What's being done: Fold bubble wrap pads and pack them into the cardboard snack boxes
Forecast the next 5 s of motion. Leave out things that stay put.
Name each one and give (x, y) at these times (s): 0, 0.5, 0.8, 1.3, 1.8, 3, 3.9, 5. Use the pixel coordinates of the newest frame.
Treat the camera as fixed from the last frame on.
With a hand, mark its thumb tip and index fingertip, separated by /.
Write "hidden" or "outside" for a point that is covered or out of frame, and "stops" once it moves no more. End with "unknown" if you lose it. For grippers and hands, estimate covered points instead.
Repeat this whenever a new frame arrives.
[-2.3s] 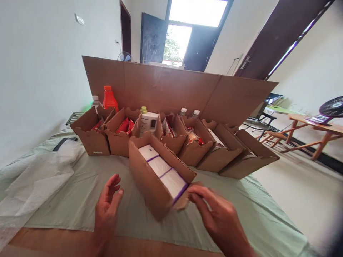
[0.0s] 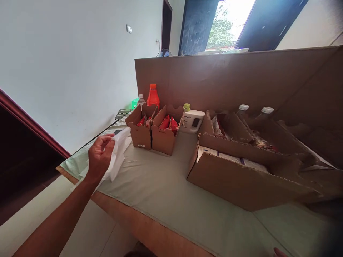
long bubble wrap strip: (118, 151) (206, 224) (215, 236) (241, 255) outside outside outside outside
left hand: (113, 139)/(114, 140) outside/(227, 254) (179, 229)/(183, 224) (187, 235)/(197, 225) (185, 223)/(188, 214) outside outside/(231, 246) outside

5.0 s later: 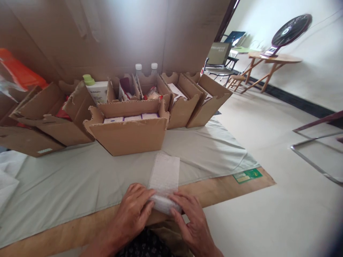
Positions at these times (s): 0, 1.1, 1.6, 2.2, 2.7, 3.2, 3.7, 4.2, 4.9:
long bubble wrap strip: (164, 187) (155, 197) (158, 161) (164, 100) (116, 147) (100, 189) (92, 175) (146, 175) (128, 192)
left hand: (151, 200)/(158, 194) (150, 198)/(151, 187) (139, 175)/(131, 153) (116, 148)/(126, 143) (118, 174)/(121, 161) (92, 201)/(103, 186) (90, 188)/(94, 159) (100, 205)/(97, 206) (109, 190)/(116, 188)
right hand: (177, 208)/(172, 197) (167, 202)/(163, 194) unknown

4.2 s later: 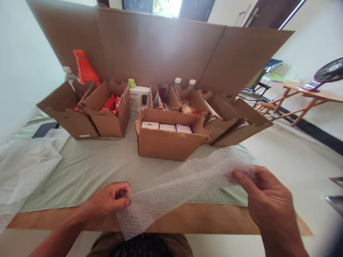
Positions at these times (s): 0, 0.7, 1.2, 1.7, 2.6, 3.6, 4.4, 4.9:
cardboard box with white and purple packs: (169, 135) (169, 135) (169, 135) (169, 135) (169, 135) (166, 159) (123, 155) (129, 137)
long bubble wrap strip: (180, 186) (156, 196) (151, 203) (176, 111) (173, 128) (163, 155) stops
left hand: (132, 201)/(127, 201) (140, 189)/(141, 188) (133, 202)/(136, 188) (148, 107)/(156, 110) (166, 122)/(166, 128) (139, 174)/(121, 151) unknown
right hand: (230, 170)/(232, 170) (134, 223)/(138, 209) (169, 192)/(174, 198) (202, 117)/(207, 104) (188, 125)/(185, 132) (192, 172)/(195, 151) (156, 137)/(152, 120) (151, 138)/(147, 132)

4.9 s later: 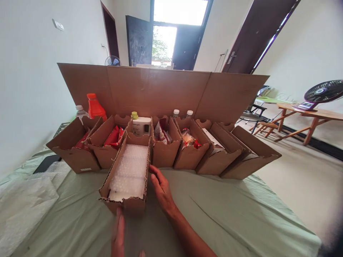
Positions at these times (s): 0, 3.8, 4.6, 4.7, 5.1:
cardboard box with white and purple packs: (129, 175) (140, 131) stops
short bubble wrap sheet: hidden (56, 190) (165, 241) stops
right hand: (152, 174)/(148, 166) (189, 231)/(185, 220) (200, 237)/(200, 223) (203, 237)/(205, 218) (185, 239)/(179, 222)

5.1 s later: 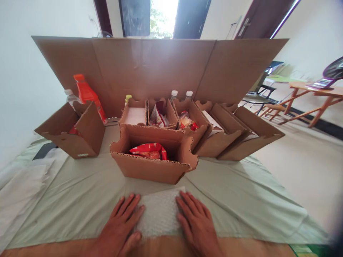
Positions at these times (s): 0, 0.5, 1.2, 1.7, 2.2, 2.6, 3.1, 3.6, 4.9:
short bubble wrap sheet: (159, 213) (159, 214) (155, 244) (162, 225) (162, 222) (161, 224) (162, 220) (159, 222) (198, 212)
left hand: (138, 228)/(145, 207) (132, 209)/(133, 209) outside/(136, 250) (142, 249)/(142, 243) (141, 235)/(144, 230) outside/(155, 250) (148, 227)/(153, 222) (144, 233)/(151, 225) (152, 243)/(157, 228)
right hand: (179, 212)/(174, 199) (185, 197)/(183, 198) outside/(160, 254) (168, 256)/(162, 240) outside outside/(158, 253) (178, 253)/(169, 243) (174, 237)/(166, 226) (209, 206)/(205, 201)

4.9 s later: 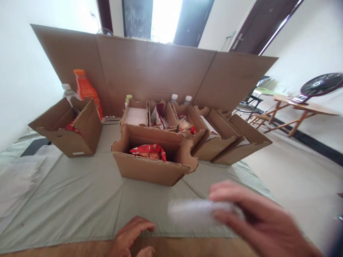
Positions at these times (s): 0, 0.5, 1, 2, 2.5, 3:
cardboard box with red snack bags: (153, 156) (153, 156) (153, 156) (137, 182) (84, 187) (87, 169)
short bubble wrap sheet: (203, 214) (179, 180) (165, 161) stops
right hand: (212, 208)/(208, 203) (173, 150)/(172, 153) (215, 149)/(208, 144) (166, 198)/(168, 179) (123, 166)/(122, 142) (118, 155)/(115, 137)

